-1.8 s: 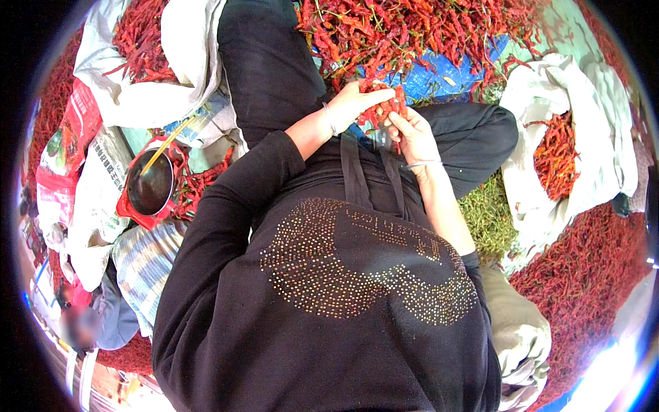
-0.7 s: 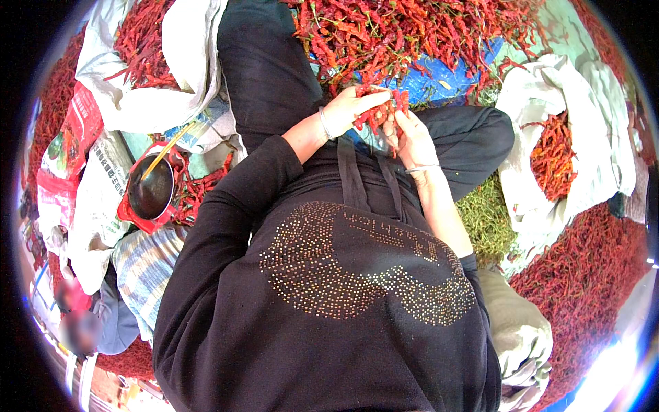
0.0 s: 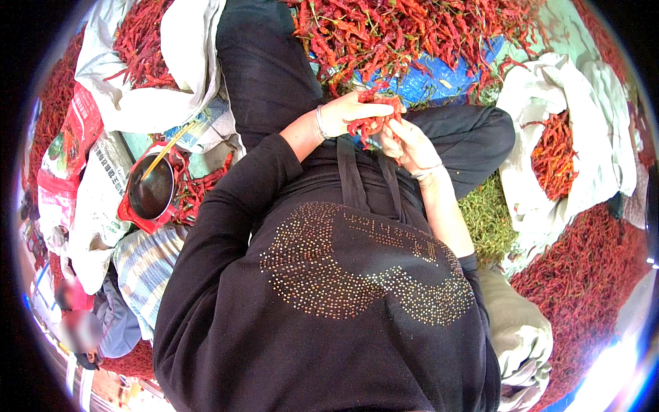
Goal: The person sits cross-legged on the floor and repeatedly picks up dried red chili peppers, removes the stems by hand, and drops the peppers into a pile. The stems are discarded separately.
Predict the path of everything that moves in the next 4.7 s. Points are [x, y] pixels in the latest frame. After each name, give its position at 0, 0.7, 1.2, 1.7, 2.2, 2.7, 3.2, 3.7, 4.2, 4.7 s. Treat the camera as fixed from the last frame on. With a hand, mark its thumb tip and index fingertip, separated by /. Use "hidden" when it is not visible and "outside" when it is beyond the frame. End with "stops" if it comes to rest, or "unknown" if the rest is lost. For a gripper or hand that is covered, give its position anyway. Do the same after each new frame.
bunch of dried red chilies: [375, 115] [369, 95] [368, 97] [382, 112] [383, 113] [364, 100] [365, 102] [258, 57] hidden hidden
left hand: [391, 108]/[400, 109] [365, 77]/[372, 73] [372, 78]/[378, 77] [399, 119]/[401, 117] [393, 119]/[390, 109] [374, 80]/[375, 82] [375, 81]/[382, 79] [252, 20]/[265, 23] [143, 12]/[123, 11] [374, 100]/[377, 96]
right hand: [394, 119]/[388, 130] [431, 114]/[424, 115] [445, 101]/[441, 103] [434, 96]/[427, 97] [413, 112]/[406, 113] [382, 131]/[384, 131] [393, 112]/[387, 110] [398, 116]/[394, 112] [399, 90]/[398, 89] [406, 85]/[403, 91]

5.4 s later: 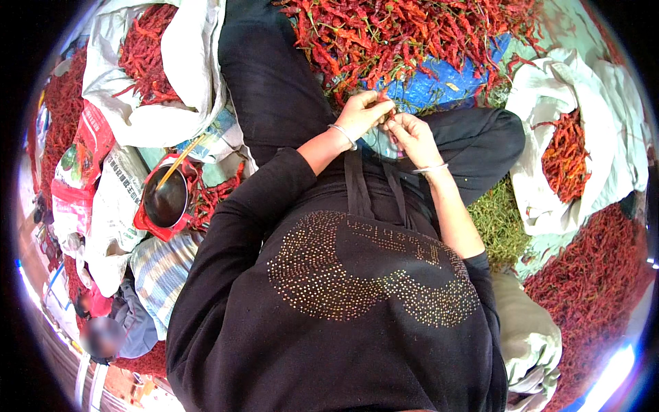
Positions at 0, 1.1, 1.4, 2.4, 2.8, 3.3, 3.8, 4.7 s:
small bunch of discolored dried chilies: [385, 105] [393, 126] [376, 105] [380, 107] [381, 107] [369, 101] [385, 106] [364, 104]
left hand: [392, 104]/[394, 107] [401, 126]/[398, 133] [388, 102]/[389, 109] [408, 141]/[405, 149] [390, 104]/[397, 109] [381, 99]/[383, 103] [396, 107]/[394, 102] [375, 87]/[381, 98]
right hand: [390, 123]/[386, 129] [420, 107]/[424, 104] [405, 92]/[416, 90] [435, 107]/[437, 109] [404, 82]/[412, 83] [404, 69]/[416, 71] [399, 109]/[397, 105] [412, 108]/[413, 99]

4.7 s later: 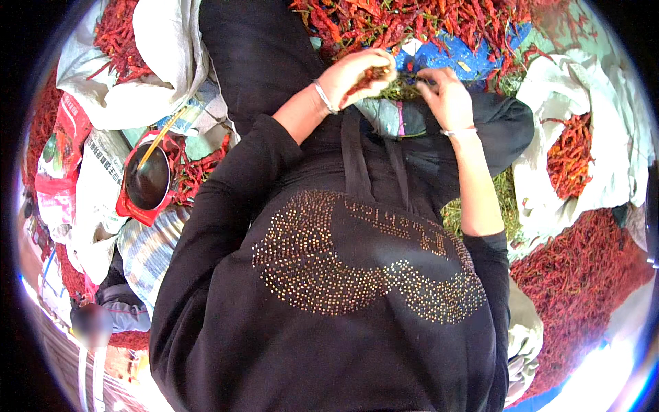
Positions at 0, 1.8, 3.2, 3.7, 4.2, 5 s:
small bunch of discolored dried chilies: [371, 76] [371, 72] [401, 90] [395, 82] [389, 74] hidden
single dried red chili: hidden hidden hidden [411, 63] [411, 87] [440, 119]
left hand: [386, 58]/[391, 71] [385, 70]/[386, 72] [410, 96]/[403, 93] [429, 137]/[426, 138] [387, 53]/[402, 66] [505, 91]/[500, 72]
right hand: [421, 85]/[424, 75] [401, 105]/[402, 111] [416, 82]/[411, 81] [422, 83]/[418, 85] [414, 89]/[404, 85] [454, 105]/[446, 98]

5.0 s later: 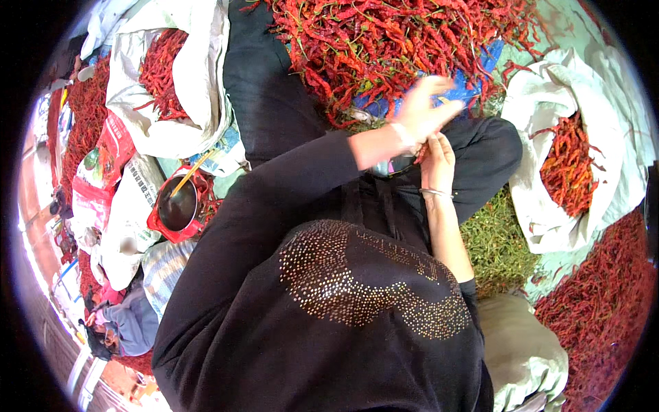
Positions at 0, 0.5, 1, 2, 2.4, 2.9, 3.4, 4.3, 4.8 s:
bunch of dried red chilies: hidden [358, 106] [383, 114] [368, 105] [382, 138] [354, 112] [383, 122] [378, 117] [362, 107]
single dried red chili: [422, 152] [391, 107] hidden hidden hidden hidden hidden hidden hidden
left hand: [465, 107]/[458, 91] [365, 105]/[376, 108] [395, 122]/[396, 114] [376, 109]/[377, 107] [388, 143]/[393, 141] [364, 113]/[370, 114] [394, 132]/[397, 126] [383, 118]/[387, 118] [375, 108]/[377, 113]
right hand: [432, 137]/[424, 132] [392, 83]/[395, 77] [410, 99]/[412, 98] [382, 56]/[388, 56] [396, 136]/[397, 130] [394, 110]/[392, 102] [403, 119]/[399, 118] [380, 142]/[376, 139] [476, 118]/[475, 113]

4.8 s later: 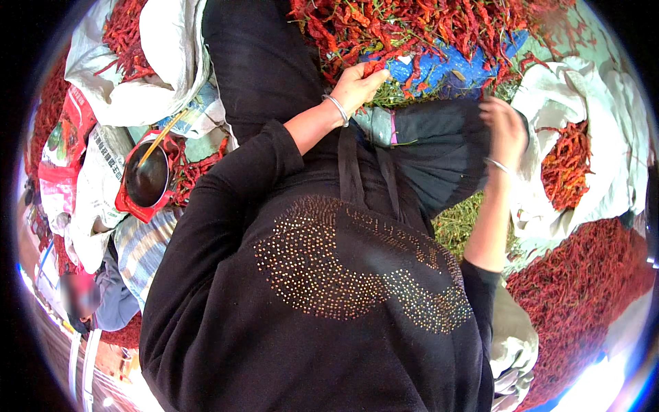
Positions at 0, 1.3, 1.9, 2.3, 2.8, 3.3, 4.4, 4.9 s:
bunch of dried red chilies: [373, 69] [369, 67] [397, 94] [398, 95] [400, 104] [348, 81] [332, 84] [328, 81]
left hand: [387, 72]/[388, 78] [383, 67]/[387, 74] [401, 105]/[401, 98] [407, 107]/[409, 104] [408, 115]/[411, 93] [365, 89]/[362, 96] [342, 88]/[344, 94] [345, 79]/[351, 91]
right hand: [496, 107]/[494, 100] [429, 75]/[436, 79] [410, 98]/[413, 104] [422, 105]/[426, 110] [428, 96]/[412, 92] unknown

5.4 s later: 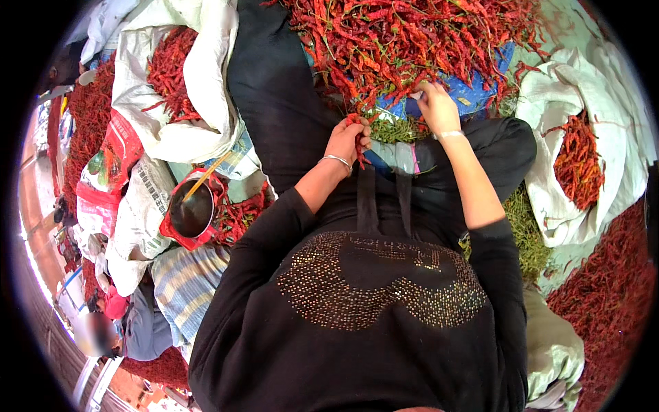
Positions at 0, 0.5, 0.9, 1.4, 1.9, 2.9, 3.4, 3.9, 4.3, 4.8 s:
bunch of dried red chilies: [357, 132] [387, 118] [388, 126] [352, 123] [372, 124] [388, 120] [393, 119] [389, 116] [394, 117] [386, 115]
left hand: [362, 122]/[365, 121] [403, 119]/[401, 118] [402, 125]/[401, 129] [360, 103]/[362, 113] [387, 114]/[388, 118] [402, 111]/[405, 115] [407, 112]/[408, 116] [402, 107]/[401, 114] [409, 117]/[407, 116] [400, 109]/[399, 114]
right hand: [422, 101]/[422, 95] [433, 107]/[436, 107] [404, 146]/[408, 144] [431, 123]/[429, 117] [424, 80]/[420, 72] [435, 91]/[440, 90] [417, 124]/[417, 123] [435, 92]/[440, 93] [409, 127]/[410, 127] [424, 96]/[430, 96]

